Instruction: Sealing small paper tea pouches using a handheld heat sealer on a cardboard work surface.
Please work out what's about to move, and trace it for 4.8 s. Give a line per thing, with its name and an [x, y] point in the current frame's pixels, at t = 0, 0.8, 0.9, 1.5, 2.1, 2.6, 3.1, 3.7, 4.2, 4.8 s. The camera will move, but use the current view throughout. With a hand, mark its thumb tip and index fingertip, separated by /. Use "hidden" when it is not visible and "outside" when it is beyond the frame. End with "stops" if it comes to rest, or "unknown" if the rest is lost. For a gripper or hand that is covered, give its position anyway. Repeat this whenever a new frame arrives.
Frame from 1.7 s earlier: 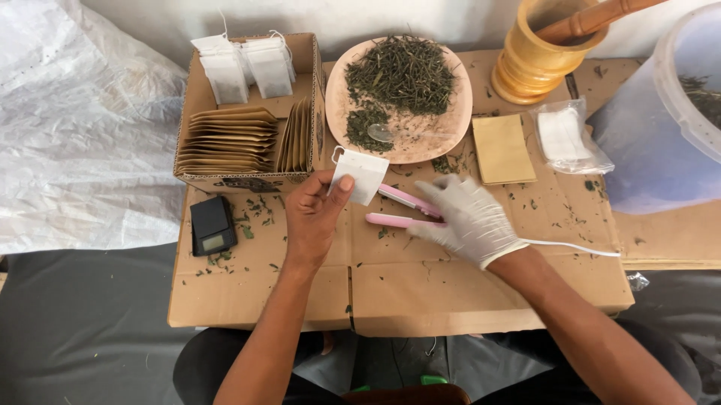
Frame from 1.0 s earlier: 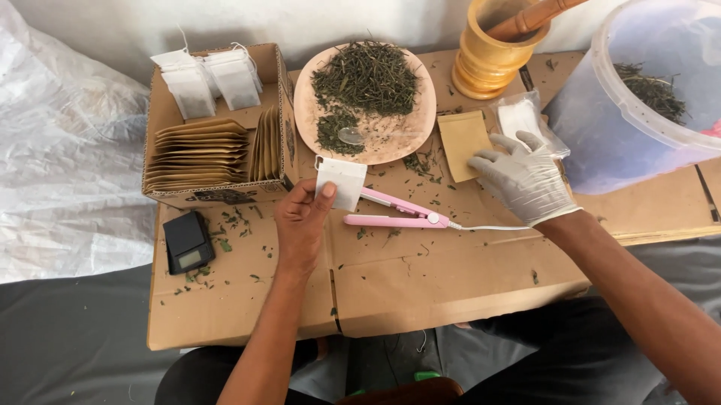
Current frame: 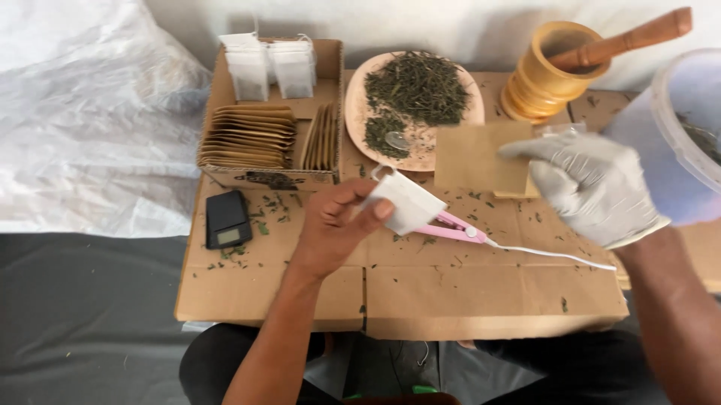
white tea bag: [403, 204] [432, 230] [435, 230] [429, 230] [445, 229] [453, 217] [444, 263] [454, 266] [435, 278] [427, 309]
brown paper pouch: [482, 158] [411, 228] [418, 226] [413, 222] [407, 218] [421, 232] [416, 240] [427, 256] [424, 243] [414, 275]
left hand: [385, 206]/[391, 200] [425, 227]/[429, 226] [422, 232]/[426, 226] [423, 230]/[430, 227] [417, 223]/[421, 218] [429, 241]/[424, 247] [440, 228]/[418, 234] [420, 231]/[415, 242] [439, 239]/[428, 228] [441, 243]/[417, 259]
right hand: [540, 162]/[510, 157] [448, 219]/[438, 214] [471, 204]/[453, 188] [449, 228]/[448, 206] [481, 222]/[458, 232] [444, 235]/[442, 219] [432, 236]/[448, 240] [432, 236]/[431, 254] [441, 242]/[431, 236] [431, 276]/[416, 268]

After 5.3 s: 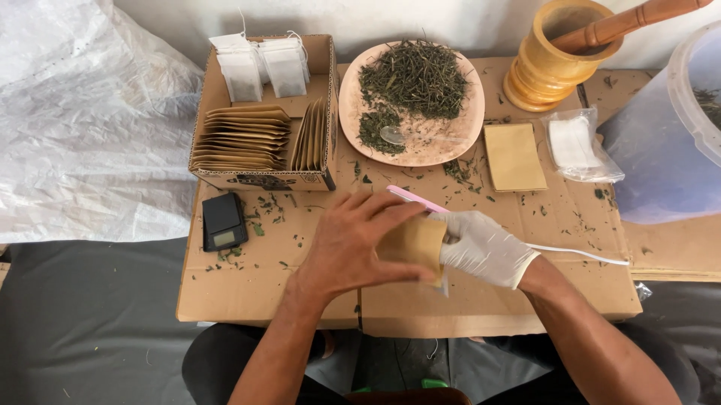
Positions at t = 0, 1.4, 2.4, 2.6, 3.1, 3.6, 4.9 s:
white tea bag: [442, 286] hidden [461, 210] [455, 205] [451, 199] [439, 194] [426, 222]
brown paper pouch: [410, 247] [427, 252] [417, 236] [415, 232] [413, 229] [406, 216] [402, 221]
left hand: [436, 284]/[427, 207] [447, 285]/[452, 216] [445, 272]/[421, 198] [444, 271]/[415, 193] [444, 263]/[412, 187] [439, 237]/[401, 178] [427, 235]/[419, 190]
right hand: [426, 253]/[421, 245] [438, 246]/[424, 227] [471, 209]/[475, 208] [461, 206]/[465, 205] [445, 213]/[439, 199] [448, 208]/[443, 175] [414, 237]/[406, 221]

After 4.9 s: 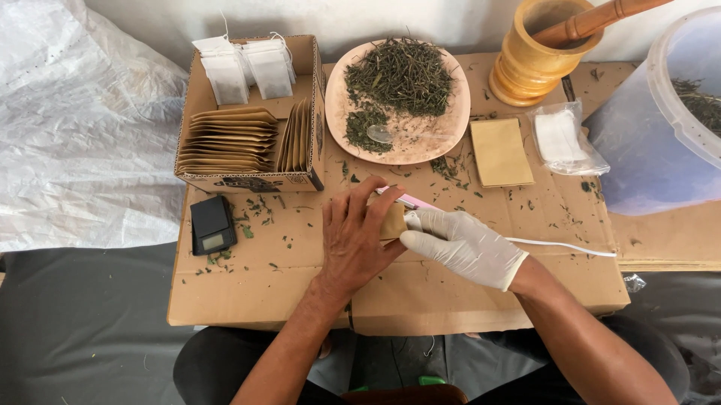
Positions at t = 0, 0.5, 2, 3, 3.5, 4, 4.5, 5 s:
white tea bag: [412, 220] [435, 203] hidden hidden hidden hidden hidden hidden
brown paper pouch: [389, 220] [378, 205] [405, 229] [395, 196] [403, 240] [405, 248] [402, 250] [403, 263]
left hand: [415, 233]/[404, 189] [334, 188]/[378, 161] [397, 249]/[406, 227] [387, 208]/[388, 196] [403, 226]/[399, 228] [393, 218]/[395, 201] [379, 212]/[385, 198] [373, 222]/[382, 217]
right hand: [400, 236]/[393, 220] [421, 222]/[407, 205] [407, 261]/[384, 229] [421, 206]/[428, 209] [416, 216]/[420, 206] [415, 212]/[408, 204] [421, 209]/[407, 197] [429, 216]/[418, 215]

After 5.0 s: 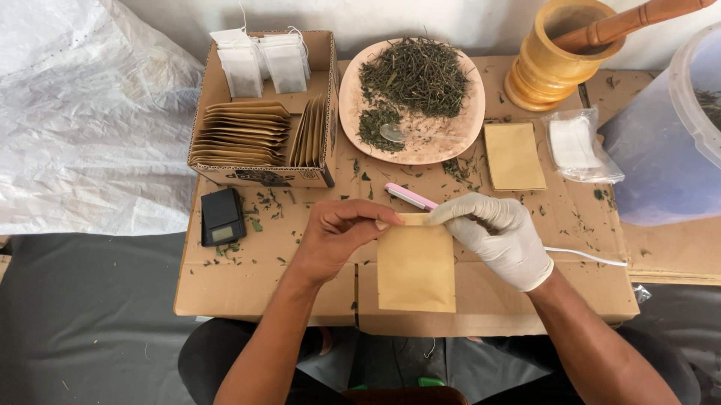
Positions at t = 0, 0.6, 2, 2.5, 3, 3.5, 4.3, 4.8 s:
brown paper pouch: [416, 263] [422, 264] [393, 251] [396, 247] [394, 249] [377, 204] [375, 198] [389, 210]
pink handheld heat sealer: [415, 201] [415, 201] [415, 201] [415, 201] [415, 201] [441, 216] [451, 195] [427, 186]
left hand: [387, 221]/[396, 216] [405, 243]/[425, 227] [385, 218]/[393, 222] [394, 231]/[396, 214] [401, 217]/[405, 221] [382, 209]/[378, 197] [376, 207]/[374, 191] [396, 215]/[391, 205]
right hand: [444, 217]/[432, 216] [433, 229]/[433, 227] [422, 232]/[417, 223] [420, 229]/[414, 221] [423, 221]/[427, 221] [444, 246]/[454, 193] [457, 235]/[460, 172] [427, 219]/[431, 184]

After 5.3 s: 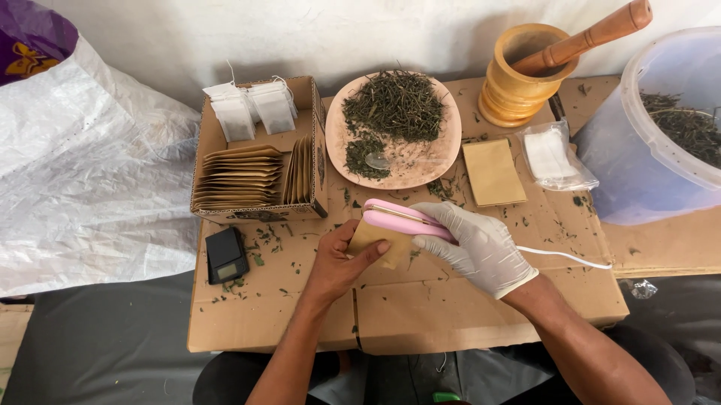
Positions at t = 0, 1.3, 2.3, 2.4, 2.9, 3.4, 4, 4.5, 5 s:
brown paper pouch: [382, 239] [386, 254] [397, 232] [397, 233] [397, 227] stops
left hand: [388, 244]/[382, 233] [393, 230]/[393, 213] [382, 245]/[383, 225] [383, 249]/[383, 225] [383, 247]/[386, 231] stops
right hand: [417, 242]/[416, 212] [410, 247]/[409, 221] [422, 214]/[424, 209] [423, 213]/[422, 210] [424, 220]/[419, 216] stops

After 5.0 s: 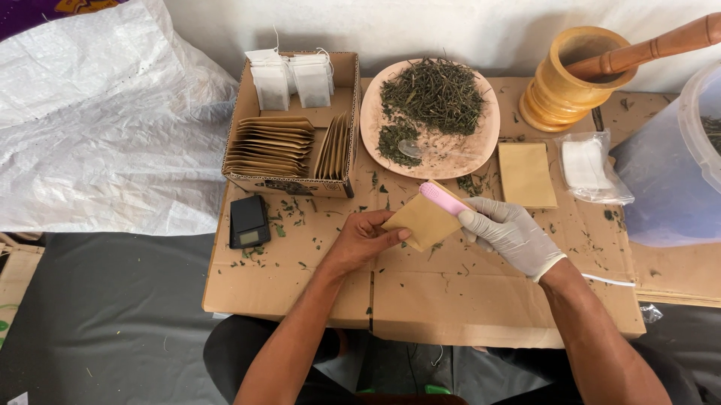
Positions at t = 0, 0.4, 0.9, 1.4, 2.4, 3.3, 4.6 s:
right hand: [460, 212]/[451, 212] [459, 211]/[451, 212] [460, 207]/[453, 204] [454, 205]/[452, 198] [443, 210]/[455, 195] stops

